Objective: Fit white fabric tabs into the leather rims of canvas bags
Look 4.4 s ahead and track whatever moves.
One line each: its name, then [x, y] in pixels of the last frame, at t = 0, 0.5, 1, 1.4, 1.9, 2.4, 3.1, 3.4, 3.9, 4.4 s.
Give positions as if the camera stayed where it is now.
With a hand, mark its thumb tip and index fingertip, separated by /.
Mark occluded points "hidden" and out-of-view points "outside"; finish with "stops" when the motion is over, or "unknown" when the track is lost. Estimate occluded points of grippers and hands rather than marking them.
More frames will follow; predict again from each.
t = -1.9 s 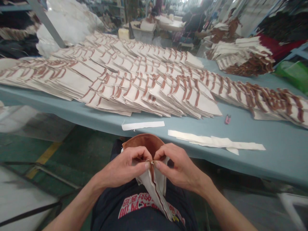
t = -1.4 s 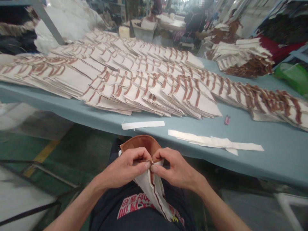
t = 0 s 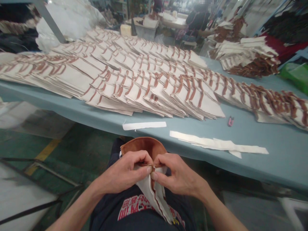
white canvas bag with brown leather rim: [152, 178] [153, 178] [152, 178] [152, 178] [151, 179] [151, 179] [149, 179] [148, 179] [148, 181] [148, 184]
right hand: [154, 173]/[159, 176] [153, 172]/[159, 175] [152, 172]/[158, 174] [152, 173]/[160, 176] [150, 175]/[160, 177] [150, 175]/[160, 178] [150, 171]/[158, 175] [149, 170]/[157, 175] [148, 171]/[156, 176] [146, 172]/[155, 179]

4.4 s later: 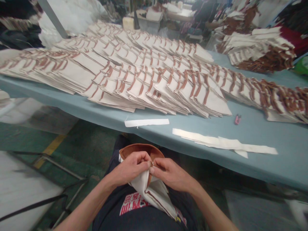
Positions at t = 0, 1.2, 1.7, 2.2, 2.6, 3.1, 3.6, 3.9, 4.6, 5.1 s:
white canvas bag with brown leather rim: [150, 181] [152, 177] [153, 171] [156, 169] [156, 172] [151, 172] [157, 170] [158, 173] [170, 182] [167, 183]
left hand: [152, 166]/[149, 168] [151, 161]/[148, 169] [144, 159]/[145, 162] [147, 153]/[151, 162] [149, 157]/[153, 165] [144, 157]/[149, 161] [151, 144]/[155, 148] [154, 148]/[156, 153] [164, 170]/[173, 162] [156, 161]/[162, 167]
right hand: [148, 170]/[157, 176] [151, 172]/[157, 171] [152, 160]/[156, 163] [159, 153]/[161, 163] [158, 157]/[161, 165] [153, 159]/[156, 166] [159, 147]/[163, 156] [157, 153]/[166, 161] [168, 158]/[167, 167] [169, 164]/[169, 170]

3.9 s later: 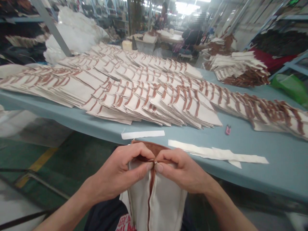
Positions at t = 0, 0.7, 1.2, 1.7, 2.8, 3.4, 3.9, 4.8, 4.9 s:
white canvas bag with brown leather rim: [154, 189] [165, 197] [162, 198] [159, 197] [158, 199] [160, 199] [162, 201] [158, 202] [159, 203]
left hand: [149, 163]/[152, 168] [159, 186]/[167, 177] [152, 177]/[157, 182] [158, 169]/[147, 184] [151, 180]/[149, 191] [154, 179]/[152, 190] [159, 190]/[150, 197] [155, 198]/[140, 195] [157, 199]/[140, 196]
right hand: [153, 167]/[161, 176] [162, 173]/[163, 181] [163, 179]/[165, 184] [157, 179]/[160, 188] [161, 181]/[163, 192] [163, 177]/[167, 189] [164, 183]/[171, 189] [153, 181]/[155, 183] [153, 185]/[155, 184]

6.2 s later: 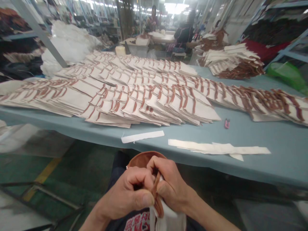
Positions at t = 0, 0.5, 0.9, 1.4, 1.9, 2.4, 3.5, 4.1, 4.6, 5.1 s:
white canvas bag with brown leather rim: [158, 202] [157, 197] [161, 191] [162, 192] [153, 189] [151, 189] [146, 190] stops
left hand: [155, 202]/[142, 202] [148, 197]/[145, 205] [163, 191]/[146, 196] [153, 178]/[130, 196] [129, 174]/[122, 188] [130, 166]/[123, 177] [129, 158]/[124, 169] [131, 158]/[125, 169] [133, 157]/[126, 168] [131, 156]/[126, 166]
right hand: [161, 190]/[153, 181] [170, 171]/[157, 174] [176, 158]/[165, 167] [182, 155]/[168, 165] [182, 156]/[173, 170] [176, 161]/[170, 176] [157, 168]/[167, 174] [158, 172]/[168, 178] [157, 168]/[167, 176] [155, 165]/[164, 173]

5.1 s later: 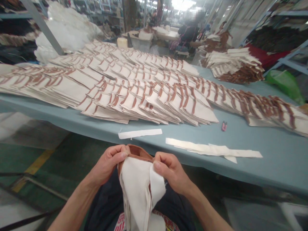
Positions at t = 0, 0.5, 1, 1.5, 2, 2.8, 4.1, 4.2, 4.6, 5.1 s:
white canvas bag with brown leather rim: [141, 187] [141, 188] [140, 186] [140, 183] [138, 183] [141, 183] [144, 181] [144, 181] [147, 184] [148, 186]
left hand: [128, 152]/[122, 162] [127, 155]/[121, 163] [129, 154]/[123, 162] [131, 154]/[125, 162] [132, 151]/[125, 160] [133, 151]/[127, 160] [133, 152]/[125, 160] [133, 152]/[125, 161] [135, 160]/[127, 169] [137, 168]/[121, 178]
right hand: [153, 163]/[161, 172] [156, 163]/[164, 176] [156, 164]/[166, 178] [154, 168]/[164, 179] [151, 160]/[161, 174] [152, 160]/[161, 171] [158, 152]/[166, 163] [158, 152]/[166, 162] [161, 151]/[169, 163] [163, 154]/[169, 165]

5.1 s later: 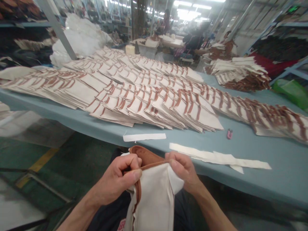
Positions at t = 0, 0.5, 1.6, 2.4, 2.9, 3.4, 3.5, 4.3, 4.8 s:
left hand: [144, 171]/[127, 180] [147, 166]/[133, 175] [159, 177]/[154, 166] [148, 162]/[144, 172] [151, 163]/[151, 167] [159, 163]/[153, 165] [158, 163]/[153, 166] [160, 161]/[154, 167] [158, 158]/[154, 165]
right hand: [169, 159]/[174, 170] [163, 158]/[161, 167] [152, 167]/[157, 175] [169, 157]/[176, 166] [173, 151]/[180, 160] [160, 165]/[166, 166] [158, 166]/[164, 166] [156, 158]/[164, 166] [158, 156]/[164, 164]

